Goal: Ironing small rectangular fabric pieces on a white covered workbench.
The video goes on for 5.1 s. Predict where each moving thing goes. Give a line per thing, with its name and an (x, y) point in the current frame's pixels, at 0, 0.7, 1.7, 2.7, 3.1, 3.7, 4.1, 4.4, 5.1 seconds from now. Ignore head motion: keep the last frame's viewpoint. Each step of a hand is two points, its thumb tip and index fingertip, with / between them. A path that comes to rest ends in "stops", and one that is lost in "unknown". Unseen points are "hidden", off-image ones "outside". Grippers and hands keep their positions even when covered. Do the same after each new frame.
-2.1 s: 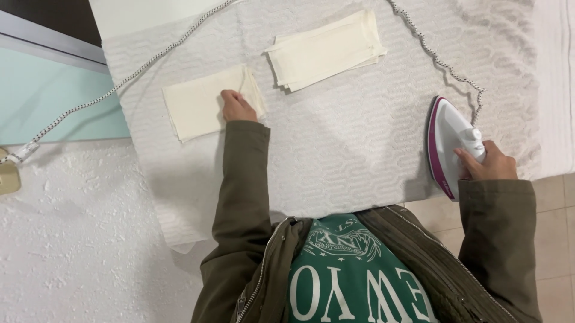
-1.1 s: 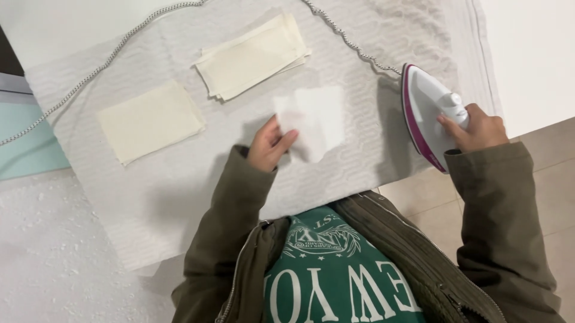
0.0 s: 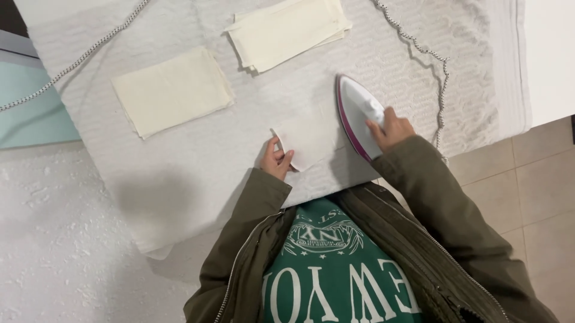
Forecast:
white and magenta iron: (362, 117) (330, 128) (329, 117) (445, 69) stops
cream rectangular fabric piece: (314, 135) (324, 127) (324, 115) (326, 125) (331, 129) (319, 129) (315, 127) stops
left hand: (291, 152)/(280, 138) (291, 151)/(282, 134) (302, 140)/(301, 132) (286, 127)/(272, 115) (290, 131)/(283, 130) (277, 122)/(273, 115) (335, 111)/(336, 93) (335, 108)/(341, 103) (330, 113)/(345, 102)
right hand: (370, 122)/(381, 125) (340, 136)/(352, 135) (338, 122)/(352, 126) (387, 85)/(392, 65) (370, 102)/(372, 97) (357, 101)/(360, 95) (356, 100)/(356, 93) (358, 103)/(355, 98) (364, 104)/(354, 99)

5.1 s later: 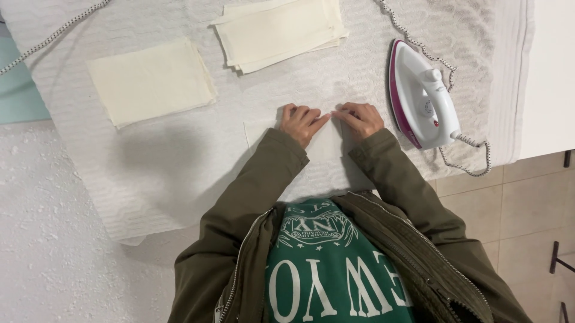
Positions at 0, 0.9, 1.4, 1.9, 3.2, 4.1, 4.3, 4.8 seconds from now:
white and magenta iron: (422, 95) (417, 92) (385, 123) (372, 112) (336, 112) (297, 115) (288, 118) (272, 122)
left hand: (311, 123)/(327, 114) (312, 122)/(328, 115) (315, 124)/(329, 117) (296, 129)/(307, 119) (257, 135)/(264, 124) (239, 133)/(245, 124) (234, 136)/(241, 127) (218, 139)/(218, 130)
right hand: (344, 118)/(335, 112) (418, 94)/(440, 83) (381, 135)/(397, 116) (369, 128)/(378, 105) (337, 125)/(346, 103) (299, 128)/(309, 105) (289, 130)/(299, 107) (272, 132)/(283, 111)

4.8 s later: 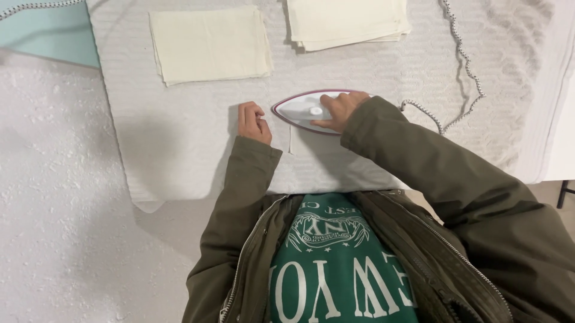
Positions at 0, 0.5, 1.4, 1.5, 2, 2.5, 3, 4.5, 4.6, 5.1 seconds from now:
white and magenta iron: (319, 112) (314, 110) (392, 115) (403, 114) (430, 121) (418, 121) (365, 117) (463, 96) (471, 91) (494, 77)
cream rectangular fabric piece: (331, 141) (331, 141) (331, 141) (331, 141) (331, 141) (331, 141) (331, 141) (321, 125) (318, 120) (338, 134)
left hand: (257, 122)/(260, 113) (255, 122)/(259, 113) (286, 131)/(297, 111) (287, 131)/(297, 111) (286, 129)/(295, 111) (285, 129)/(295, 112) (282, 129)/(291, 112) (349, 110)/(353, 99) (355, 108)/(357, 98) (358, 117)/(364, 107)
right hand: (314, 123)/(327, 105) (312, 123)/(325, 105) (376, 119)/(394, 109) (384, 119)/(403, 111) (404, 126)/(422, 114) (388, 130)/(405, 116) (344, 130)/(356, 111) (425, 106)/(453, 91) (410, 110)/(437, 95) (349, 143)/(355, 127)

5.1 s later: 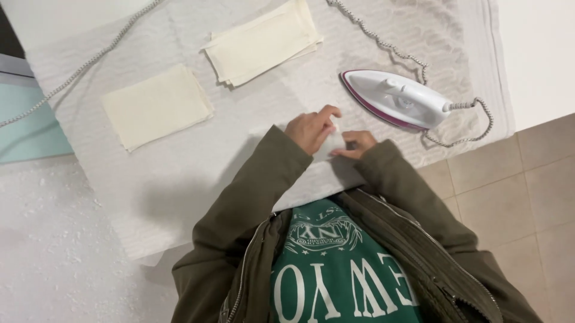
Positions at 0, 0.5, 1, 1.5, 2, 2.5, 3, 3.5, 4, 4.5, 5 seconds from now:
white and magenta iron: (395, 100) (395, 100) (395, 100) (395, 100) (395, 100) (395, 100) (395, 100) (402, 106) (387, 123) (376, 125) (362, 124)
cream rectangular fabric piece: (323, 146) (312, 146) (309, 149) (307, 148) (305, 149) (304, 148) (302, 147) (302, 148) (305, 150) stops
left hand: (333, 128)/(336, 117) (291, 160)/(281, 132) (276, 143)/(267, 136) (263, 142)/(263, 137) (323, 136)/(331, 119) (325, 136)/(333, 127) (323, 135)/(336, 126) (321, 136)/(335, 126) (319, 136)/(326, 127) (305, 143)/(314, 129) (294, 147)/(302, 134)
right hand: (336, 152)/(337, 135) (302, 125)/(297, 116) (344, 136)/(346, 120) (345, 126)/(345, 119) (349, 130)/(344, 125) (350, 131)/(346, 125) (359, 123)/(356, 117) (402, 116)/(418, 99) (387, 139)/(400, 122) (378, 138)/(390, 121) (365, 139)/(380, 123)

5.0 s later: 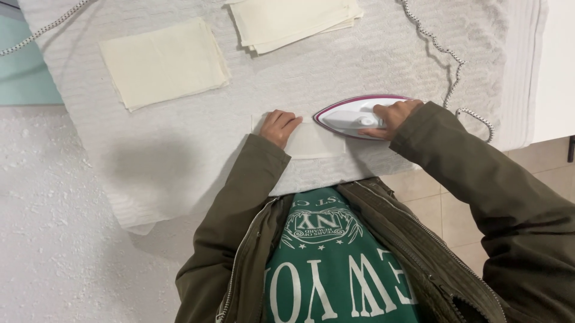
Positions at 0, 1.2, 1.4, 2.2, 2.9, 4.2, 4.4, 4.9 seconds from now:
white and magenta iron: (364, 118) (325, 112) (317, 111) (301, 112) (281, 114) (368, 123) (387, 127) (343, 142)
left hand: (289, 131)/(298, 119) (246, 127)/(252, 115) (247, 124)/(250, 114) (239, 129)/(247, 116) (217, 120)/(214, 103) (257, 125)/(249, 123) (256, 129)/(249, 124) (258, 121)/(254, 117)
right hand: (363, 133)/(381, 118) (325, 127)/(341, 109) (316, 126)/(333, 108) (301, 127)/(316, 107) (277, 126)/(295, 107) (367, 131)/(390, 122) (387, 139)/(406, 134) (351, 143)/(363, 143)

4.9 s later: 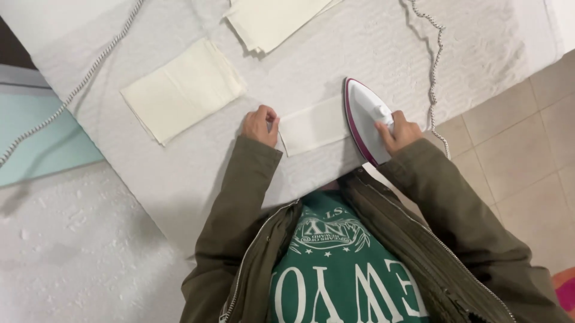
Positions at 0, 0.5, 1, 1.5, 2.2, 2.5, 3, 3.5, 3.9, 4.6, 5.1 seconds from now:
white and magenta iron: (369, 121) (327, 128) (295, 127) (295, 129) (296, 134) (293, 133) (323, 132) (357, 114) (394, 94) (461, 42) (461, 42)
cream rectangular fabric piece: (323, 125) (323, 125) (323, 125) (323, 125) (323, 125) (323, 125) (323, 125) (323, 125) (323, 125) (322, 114) outside
left hand: (277, 118)/(272, 116) (273, 119)/(267, 115) (267, 120)/(261, 110) (253, 120)/(253, 110) (251, 122)/(252, 112) (250, 122)/(252, 112) (254, 120)/(252, 107) (309, 131)/(296, 103) (306, 129)/(292, 102) (281, 112)/(278, 107) (243, 8)/outside
right hand: (378, 120)/(392, 118) (335, 130)/(348, 129) (300, 134)/(314, 132) (300, 136)/(314, 134) (299, 139)/(312, 135) (297, 139)/(311, 138) (327, 138)/(337, 137) (357, 119)/(372, 120) (396, 98)/(412, 94) (356, 91)/(358, 81) outside

